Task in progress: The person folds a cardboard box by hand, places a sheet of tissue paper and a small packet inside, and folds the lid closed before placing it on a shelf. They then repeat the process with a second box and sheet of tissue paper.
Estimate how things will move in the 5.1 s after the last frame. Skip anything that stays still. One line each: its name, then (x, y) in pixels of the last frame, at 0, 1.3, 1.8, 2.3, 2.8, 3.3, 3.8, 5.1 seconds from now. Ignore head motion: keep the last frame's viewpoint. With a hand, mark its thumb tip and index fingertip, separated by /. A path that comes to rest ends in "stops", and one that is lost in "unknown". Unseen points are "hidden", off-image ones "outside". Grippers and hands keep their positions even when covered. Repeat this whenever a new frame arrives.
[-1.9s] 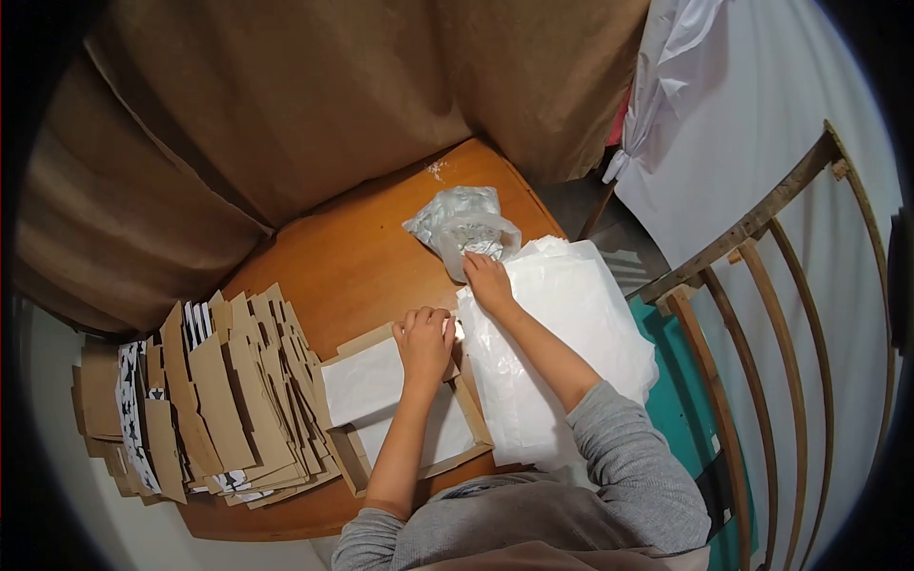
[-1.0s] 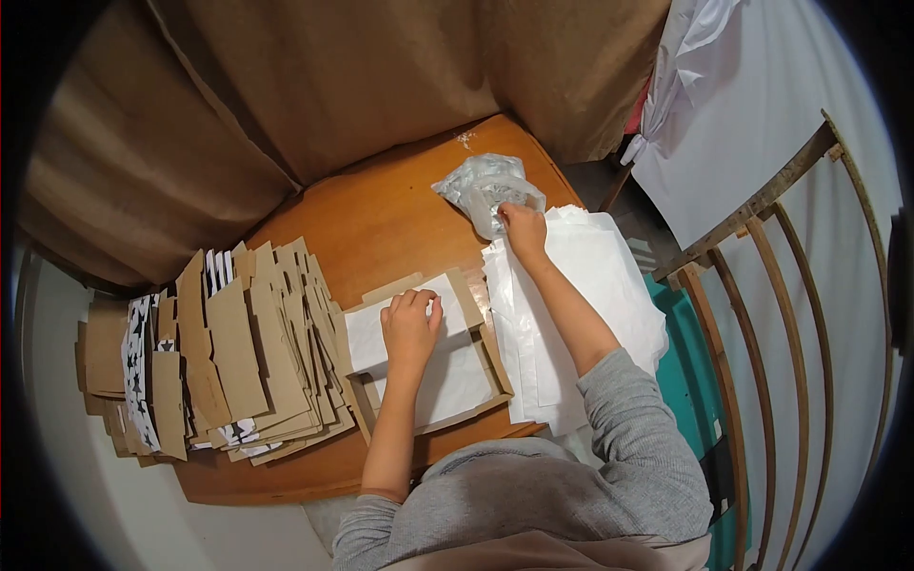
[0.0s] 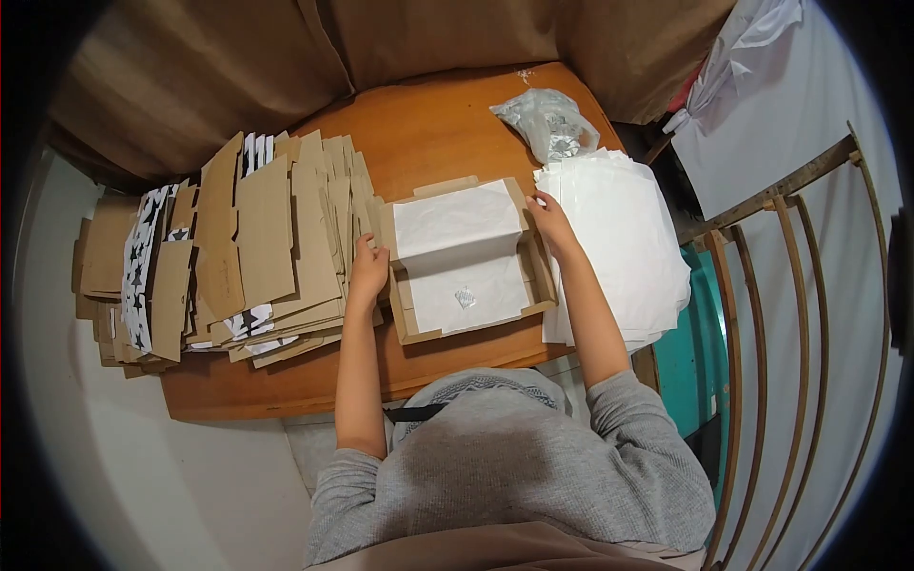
brown cardboard box: (464, 266) (471, 284) (467, 282) stops
left hand: (386, 247)/(371, 234) (435, 326)/(414, 307) (450, 335)/(436, 315) (444, 323)/(430, 306) (445, 328)/(436, 307) (444, 331)/(442, 311) (444, 334)/(441, 311) (441, 332)/(401, 304)
right hand: (522, 201)/(534, 192) (535, 279)/(550, 246) (520, 304)/(541, 278) (523, 306)/(534, 275) (534, 296)/(528, 265) (524, 307)/(516, 270) (516, 316)/(508, 284) (546, 276)/(543, 250)

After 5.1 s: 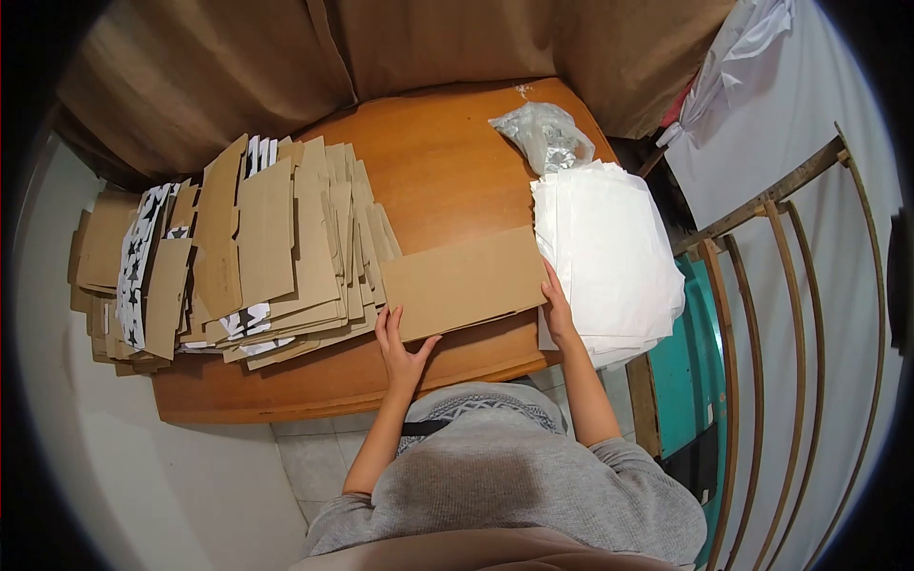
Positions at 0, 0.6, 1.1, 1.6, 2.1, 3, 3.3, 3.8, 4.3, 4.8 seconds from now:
brown cardboard box: (464, 283) (475, 256) (467, 255) (460, 260) (427, 235) (80, 382) hidden hidden hidden hidden
left hand: (439, 335)/(400, 306) (417, 274)/(402, 255) (419, 282)/(385, 284) (469, 292)/(429, 292) (433, 286)/(382, 268) (147, 463)/(98, 450) unknown
right hand: (543, 281)/(540, 257) (542, 290)/(554, 261) (534, 264)/(563, 233) (516, 250)/(511, 242) (501, 265)/(488, 223) (130, 394)/(124, 343) unknown

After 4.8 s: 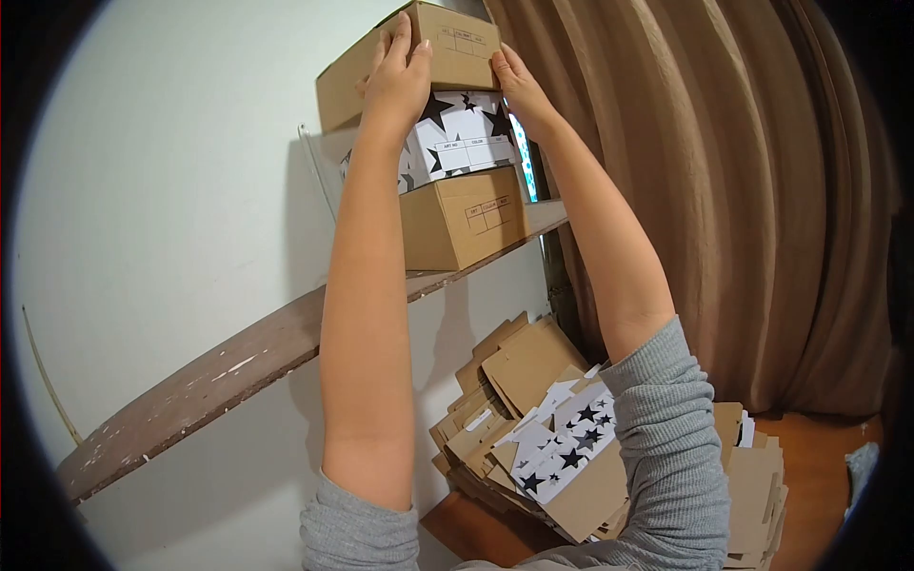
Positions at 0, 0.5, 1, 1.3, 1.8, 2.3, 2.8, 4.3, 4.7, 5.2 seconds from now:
brown cardboard box: (421, 60) (414, 71) (410, 78) (375, 117) hidden hidden hidden hidden hidden hidden
brown cardboard box: (743, 471) (743, 471) (743, 471) (743, 471) (743, 471) (743, 471) (729, 492) (726, 507) (755, 516) hidden
left hand: (423, 43)/(400, 18) (416, 59)/(388, 29) (415, 73)/(365, 38) (448, 74)/(394, 48) (590, 533)/(589, 516) (686, 559)/(686, 542) (712, 524)/(696, 500) (701, 529)/(699, 527) (745, 540)/(743, 538) unknown
right hand: (490, 50)/(483, 42) (489, 67)/(486, 58) (491, 85)/(489, 71) (539, 156)/(536, 137) (700, 517)/(703, 507) (752, 560)/(757, 551) (760, 546)/(763, 536) (748, 546)/(752, 536) (779, 535)/(777, 531) unknown

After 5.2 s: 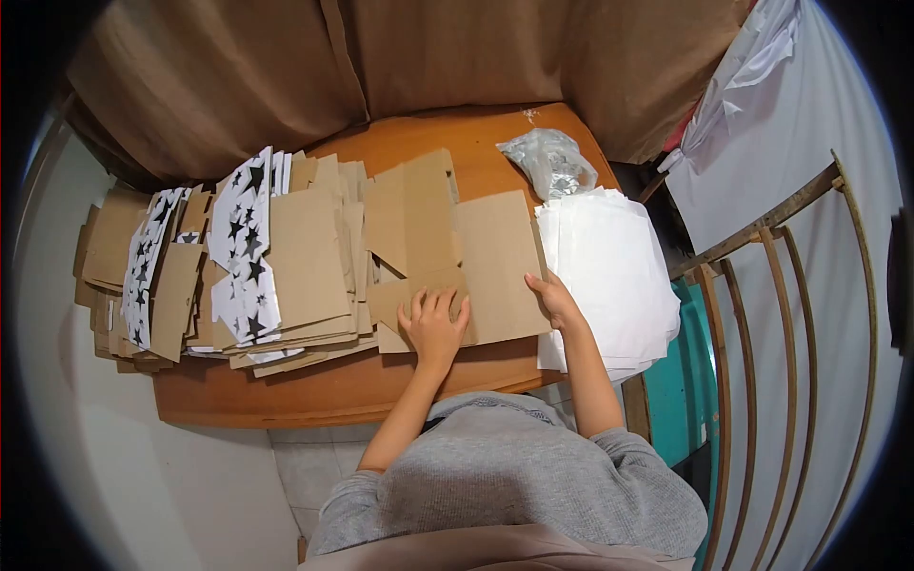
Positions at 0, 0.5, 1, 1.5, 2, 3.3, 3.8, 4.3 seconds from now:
brown cardboard box: (454, 260) (461, 270) (454, 267) (438, 269) (429, 269) (461, 292) stops
left hand: (459, 301)/(448, 291) (425, 328)/(393, 315) (419, 340)/(407, 329) (417, 324)/(393, 310) (410, 309)/(405, 312) (454, 317)/(436, 271) unknown
right hand: (525, 274)/(522, 265) (521, 282)/(528, 250) (476, 300)/(482, 283) (502, 294)/(494, 275) (522, 300)/(517, 297) (509, 297)/(503, 258) (468, 241)/(463, 230) (470, 261)/(456, 229)

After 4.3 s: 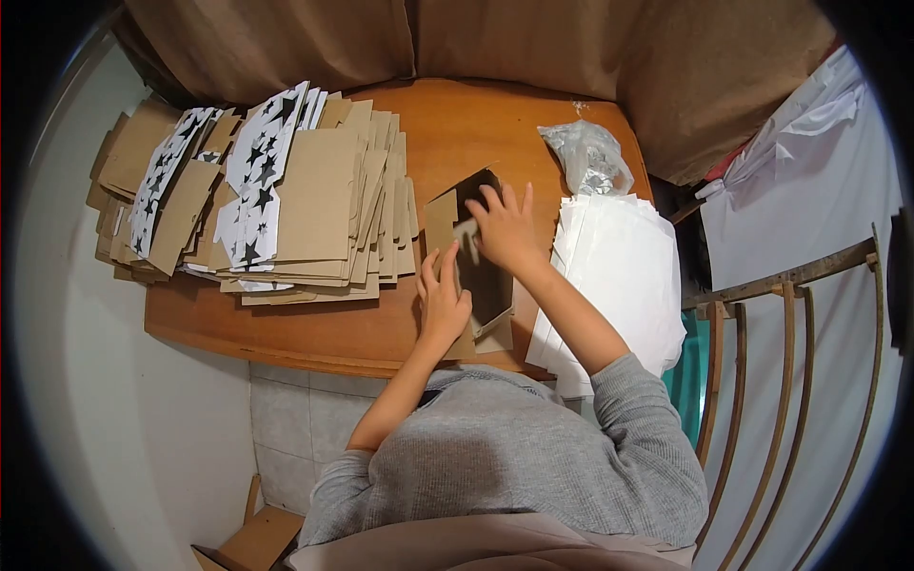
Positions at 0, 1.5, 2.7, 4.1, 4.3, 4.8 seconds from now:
left hand: (459, 295)/(454, 244) (455, 272)/(452, 240) (458, 273)/(455, 243) (456, 271)/(432, 234) unknown
right hand: (482, 234)/(474, 197) (471, 300)/(484, 291) (475, 300)/(474, 290) (479, 233)/(465, 218) (476, 231)/(459, 219) (472, 235)/(455, 222)

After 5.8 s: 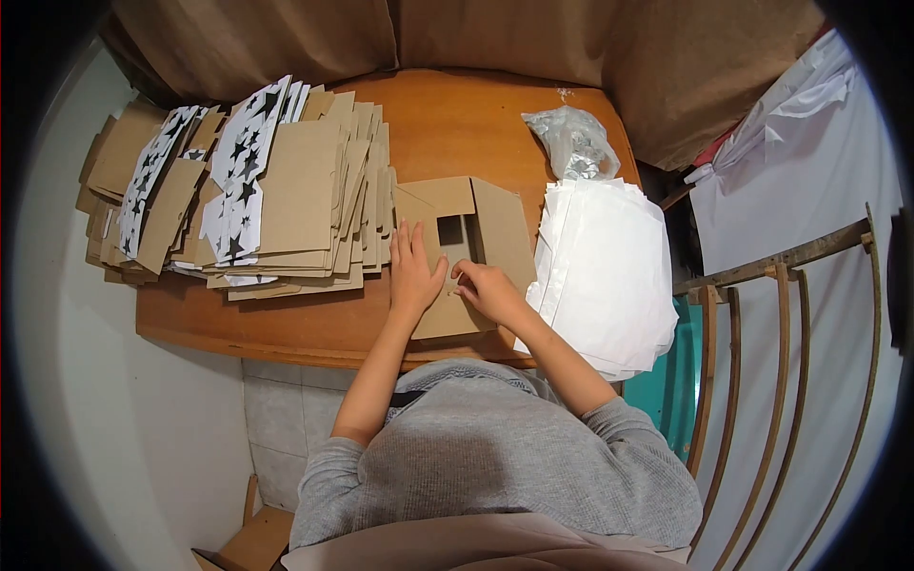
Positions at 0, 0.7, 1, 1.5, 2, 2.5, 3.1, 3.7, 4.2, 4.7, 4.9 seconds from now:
brown cardboard box: (456, 257) (458, 256) (453, 256) (446, 255) (444, 256) (442, 257) (442, 257) (443, 256) (444, 257) (439, 245) (448, 217)
right hand: (459, 289)/(460, 276) (452, 277)/(456, 268) (514, 255)/(527, 218) (454, 280)/(448, 241) (441, 286)/(447, 244) (442, 290)/(449, 248) (442, 296)/(448, 258) (449, 297)/(449, 263) (482, 272)/(487, 253) (473, 264)/(483, 236) (479, 258)/(498, 213)

